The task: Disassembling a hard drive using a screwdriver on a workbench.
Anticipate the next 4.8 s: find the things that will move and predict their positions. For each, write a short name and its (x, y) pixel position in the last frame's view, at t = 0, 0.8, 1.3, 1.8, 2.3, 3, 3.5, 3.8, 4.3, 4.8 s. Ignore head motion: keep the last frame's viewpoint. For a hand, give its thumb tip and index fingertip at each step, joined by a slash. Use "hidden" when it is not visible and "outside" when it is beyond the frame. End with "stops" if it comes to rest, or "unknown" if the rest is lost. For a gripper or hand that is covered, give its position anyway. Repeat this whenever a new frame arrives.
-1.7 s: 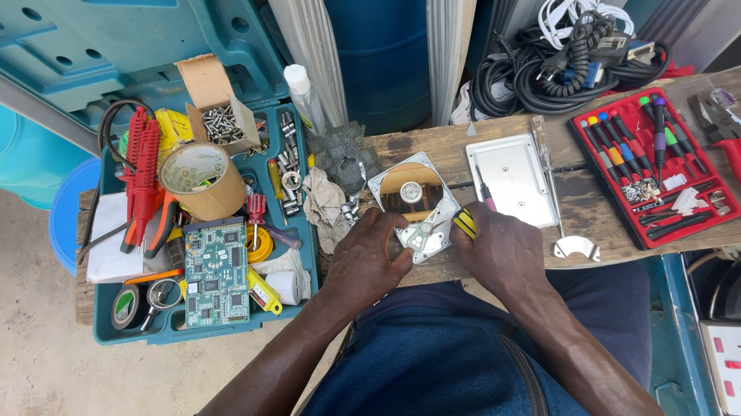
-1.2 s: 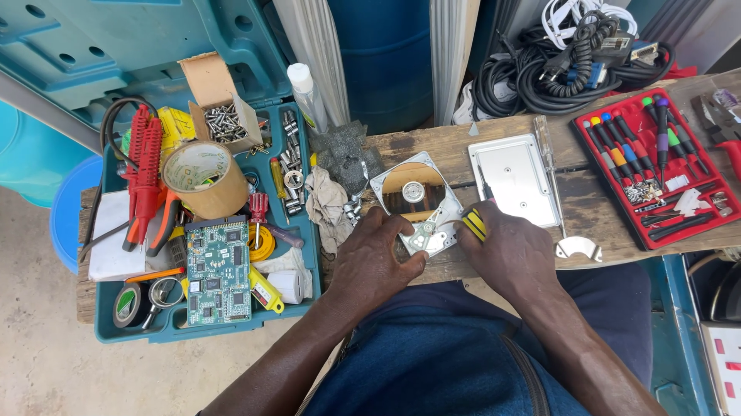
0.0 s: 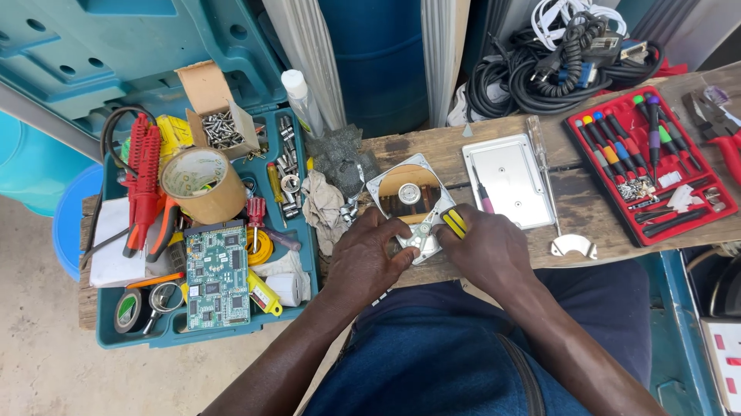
yellow and black screwdriver: (453, 223) (451, 232) (520, 217) (534, 228) (545, 240) (527, 251) (528, 253) (532, 255) (528, 253) (526, 253)
left hand: (414, 250)/(407, 238) (406, 247)/(400, 237) (429, 254)/(396, 234) (398, 234)/(390, 220) (418, 244)/(402, 221) (415, 244)/(408, 228) (414, 243)/(407, 227) (413, 243)/(408, 226) (415, 251)/(408, 226) (412, 245)/(404, 225)
right hand: (444, 229)/(454, 214) (440, 241)/(449, 221) (493, 203)/(500, 196) (517, 209)/(511, 206) (538, 209)/(534, 197) (523, 219)/(515, 208) (520, 219)/(515, 208) (529, 216)/(527, 196) (523, 217)/(524, 195) (518, 220)/(521, 196)

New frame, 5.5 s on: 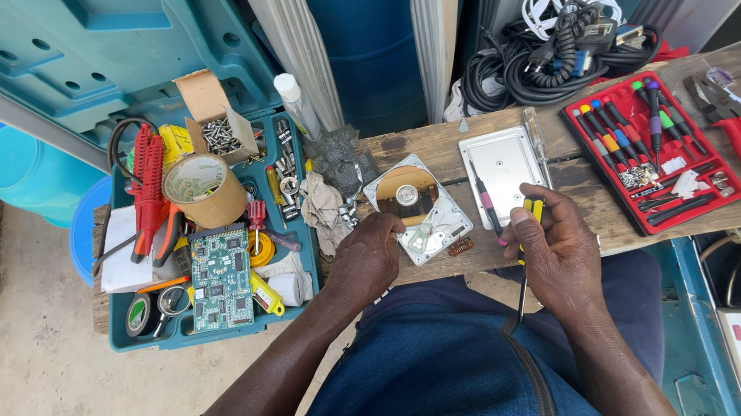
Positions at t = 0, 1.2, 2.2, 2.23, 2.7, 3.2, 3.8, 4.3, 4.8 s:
yellow and black screwdriver: (528, 250) (509, 233) (511, 240) (512, 240) (517, 246) (533, 241) (513, 242) (502, 256) (491, 256)
left hand: (389, 232)/(402, 229) (414, 260)/(401, 238) (431, 252)/(410, 240) (430, 252)/(410, 239) (423, 258)/(407, 239) (420, 254)/(407, 238) (420, 251)/(408, 239) (419, 254)/(408, 239) (416, 255)/(407, 238)
right hand: (520, 213)/(521, 189) (518, 230)/(536, 200) (525, 236)/(543, 221) (526, 237)/(544, 222) (540, 240)/(560, 232) (559, 238)/(580, 233) (530, 240)/(545, 229) (511, 274)/(501, 239) (496, 270)/(487, 245)

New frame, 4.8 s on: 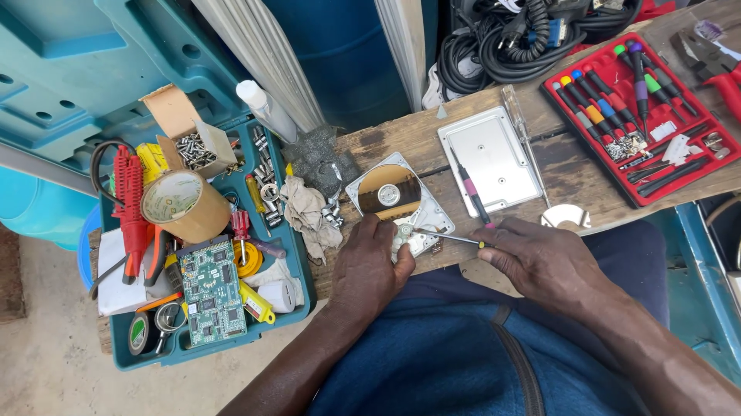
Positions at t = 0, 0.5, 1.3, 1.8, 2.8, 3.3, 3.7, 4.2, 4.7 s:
yellow and black screwdriver: (478, 244) (485, 247) (496, 183) (476, 209) stops
pink-capped precision screwdriver: (470, 187) (470, 187) (470, 187) (466, 187) (363, 174) (366, 173) (380, 172) (382, 191) (384, 189)
open hard drive: (399, 206) (398, 205) (401, 209) (398, 209) (387, 216) (389, 215) (396, 212) stops
left hand: (403, 249)/(392, 233) (401, 247)/(392, 233) (393, 237)/(388, 226) (381, 227)/(381, 223) (368, 190)/(375, 180) (371, 187)/(379, 177) (374, 194)/(389, 177) (380, 226)/(383, 179) (387, 224)/(386, 174)
right hand: (483, 257)/(474, 233) (499, 264)/(486, 234) (499, 199)/(512, 190) (467, 204)/(488, 210) (358, 176)/(363, 169) (359, 171)/(366, 167) (375, 174)/(387, 168) (384, 179)/(392, 179) (388, 180)/(399, 180)

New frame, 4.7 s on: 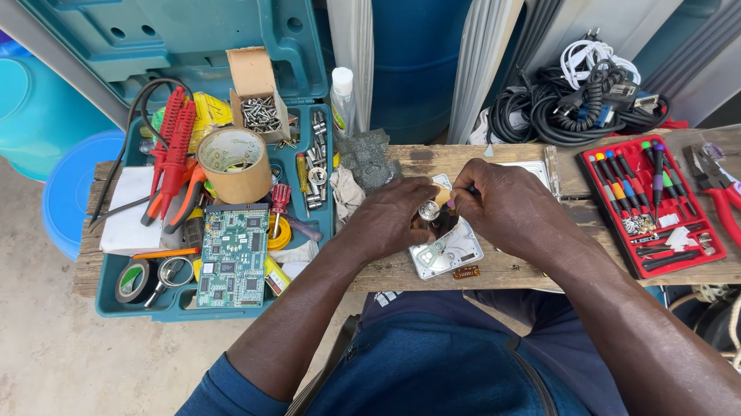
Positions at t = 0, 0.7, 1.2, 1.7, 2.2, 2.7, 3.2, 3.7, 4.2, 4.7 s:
left hand: (429, 237)/(439, 192) (430, 237)/(434, 192) (431, 238)/(433, 192) (430, 239)/(431, 193) (432, 239)/(442, 196) (432, 240)/(440, 209) stops
right hand: (458, 196)/(464, 199) (457, 192)/(462, 196) (457, 195)/(462, 200) (456, 197)/(462, 201) (455, 196)/(463, 200) (449, 192)/(457, 197) (437, 194)/(447, 197) (453, 188)/(463, 192) (457, 191)/(463, 194) (450, 201)/(451, 197)

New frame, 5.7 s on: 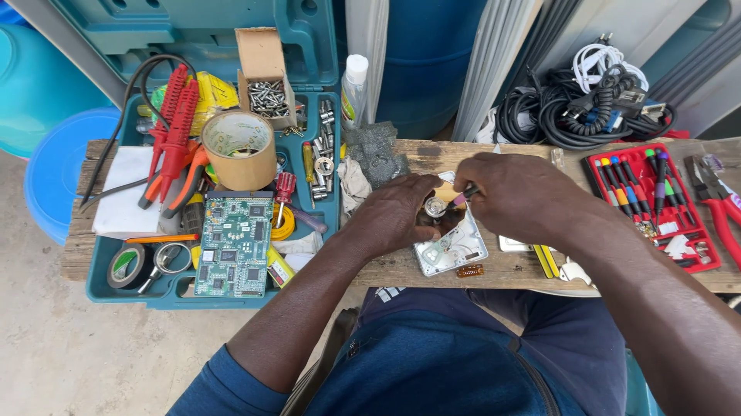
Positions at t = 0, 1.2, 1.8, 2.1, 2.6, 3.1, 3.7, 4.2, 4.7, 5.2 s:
pink-capped precision screwdriver: (461, 199) (469, 190) (464, 189) (463, 189) (460, 189) (461, 187) (461, 187) (459, 184) (658, 230) (733, 258)
left hand: (437, 236)/(440, 185) (435, 236)/(446, 197) (435, 235)/(446, 197) (435, 236)/(446, 198) (436, 235)/(443, 196) (435, 236)/(448, 197) (435, 236)/(447, 198) (435, 237)/(447, 202) (443, 233)/(455, 199) (428, 237)/(443, 200)
right hand: (475, 195)/(466, 192) (475, 182)/(479, 177) (467, 180)/(472, 176) (464, 180)/(469, 177) (459, 186)/(472, 180) (461, 180)/(475, 176) (458, 176)/(466, 168) (446, 181)/(458, 182) (678, 216)/(666, 200) outside

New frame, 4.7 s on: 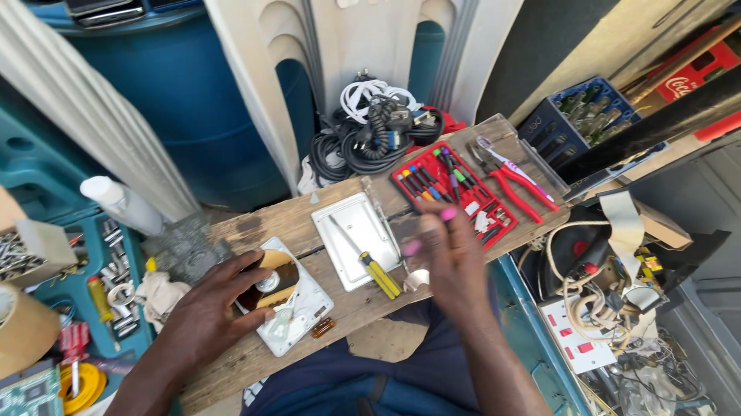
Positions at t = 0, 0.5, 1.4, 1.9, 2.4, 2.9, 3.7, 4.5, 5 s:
pink-capped precision screwdriver: (426, 235) (508, 219) (444, 183) stops
green-capped precision screwdriver: (452, 180) (452, 180) (452, 180) (452, 180) (435, 163) (428, 159) (258, 274) (237, 286) (242, 277)
open hard drive: (281, 296) (269, 301) (270, 301) (271, 303) (271, 301) (271, 300) (264, 303) stops
left hand: (268, 313)/(272, 271) (259, 322)/(264, 276) (260, 321)/(262, 273) (261, 322)/(262, 273) (260, 319)/(263, 274) (259, 318)/(261, 276) stops
right hand: (425, 222)/(418, 209) (516, 190)/(529, 175) (445, 173)/(435, 173) (447, 178)/(437, 172) (434, 163)/(441, 174) (430, 158)/(443, 169) (264, 267)/(261, 255) (237, 275)/(243, 263) (230, 263)/(262, 259)

